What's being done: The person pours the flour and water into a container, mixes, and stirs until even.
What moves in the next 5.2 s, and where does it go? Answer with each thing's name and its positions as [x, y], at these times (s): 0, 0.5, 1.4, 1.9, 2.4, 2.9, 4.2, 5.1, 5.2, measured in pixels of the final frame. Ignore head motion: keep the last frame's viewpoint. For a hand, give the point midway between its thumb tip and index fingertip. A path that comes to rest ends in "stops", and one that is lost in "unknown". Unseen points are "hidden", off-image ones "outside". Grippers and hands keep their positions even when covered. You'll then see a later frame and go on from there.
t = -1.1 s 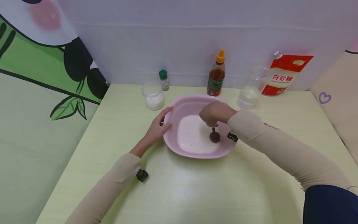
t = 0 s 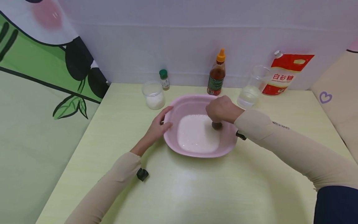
small dark brown spoon: [216, 124] [190, 139] [210, 135] [189, 123] [210, 138] [193, 117] [203, 113] [198, 121] [196, 125]
right hand: [212, 120] [193, 132] [211, 127] [193, 120] [201, 132] [197, 116] [200, 113] [198, 122] [195, 125]

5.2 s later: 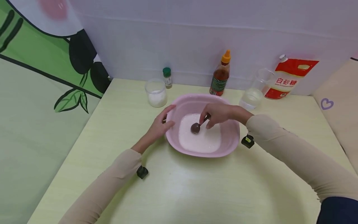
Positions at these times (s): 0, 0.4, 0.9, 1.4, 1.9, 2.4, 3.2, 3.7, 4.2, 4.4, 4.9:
small dark brown spoon: [199, 125] [190, 118] [211, 134] [193, 120] [199, 136] [205, 116] [204, 114] [198, 137] [212, 117] [213, 129] [196, 114]
right hand: [198, 125] [193, 121] [210, 130] [194, 121] [199, 131] [204, 116] [203, 115] [198, 130] [209, 115] [210, 124] [198, 117]

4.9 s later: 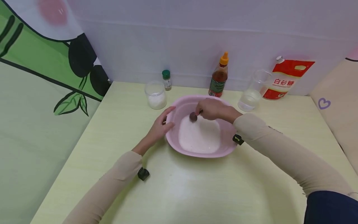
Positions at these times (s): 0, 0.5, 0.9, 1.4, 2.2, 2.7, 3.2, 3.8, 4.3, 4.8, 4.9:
small dark brown spoon: [195, 115] [205, 137] [199, 120] [199, 141] [212, 140] [201, 118] [200, 142] [217, 123] [186, 133] [208, 134] [216, 135]
right hand: [197, 117] [205, 129] [200, 118] [200, 133] [212, 131] [202, 118] [201, 133] [214, 120] [189, 129] unknown

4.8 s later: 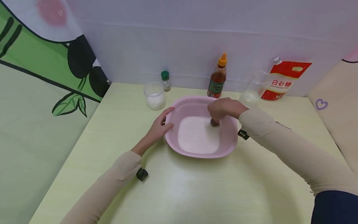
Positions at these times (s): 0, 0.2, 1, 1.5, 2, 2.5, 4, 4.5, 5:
small dark brown spoon: [207, 135] [215, 135] [215, 124] [185, 134] [186, 134] [187, 133] [216, 128] [186, 133] [216, 124]

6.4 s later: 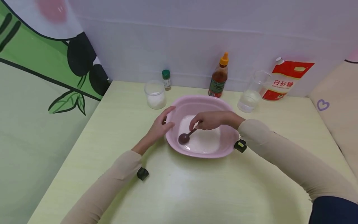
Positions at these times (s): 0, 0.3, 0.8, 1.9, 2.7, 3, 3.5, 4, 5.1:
small dark brown spoon: [188, 135] [190, 122] [218, 136] hidden [216, 123] [204, 142] [192, 117] [209, 141] [211, 142]
right hand: [190, 129] [193, 119] [215, 126] unknown

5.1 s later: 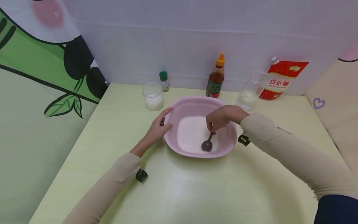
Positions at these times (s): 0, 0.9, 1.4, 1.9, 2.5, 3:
small dark brown spoon: [209, 142] [215, 121] [187, 138] [213, 122] [186, 131] [216, 125]
right hand: [210, 130] [213, 113] [190, 132] [212, 119] [188, 126] [214, 122]

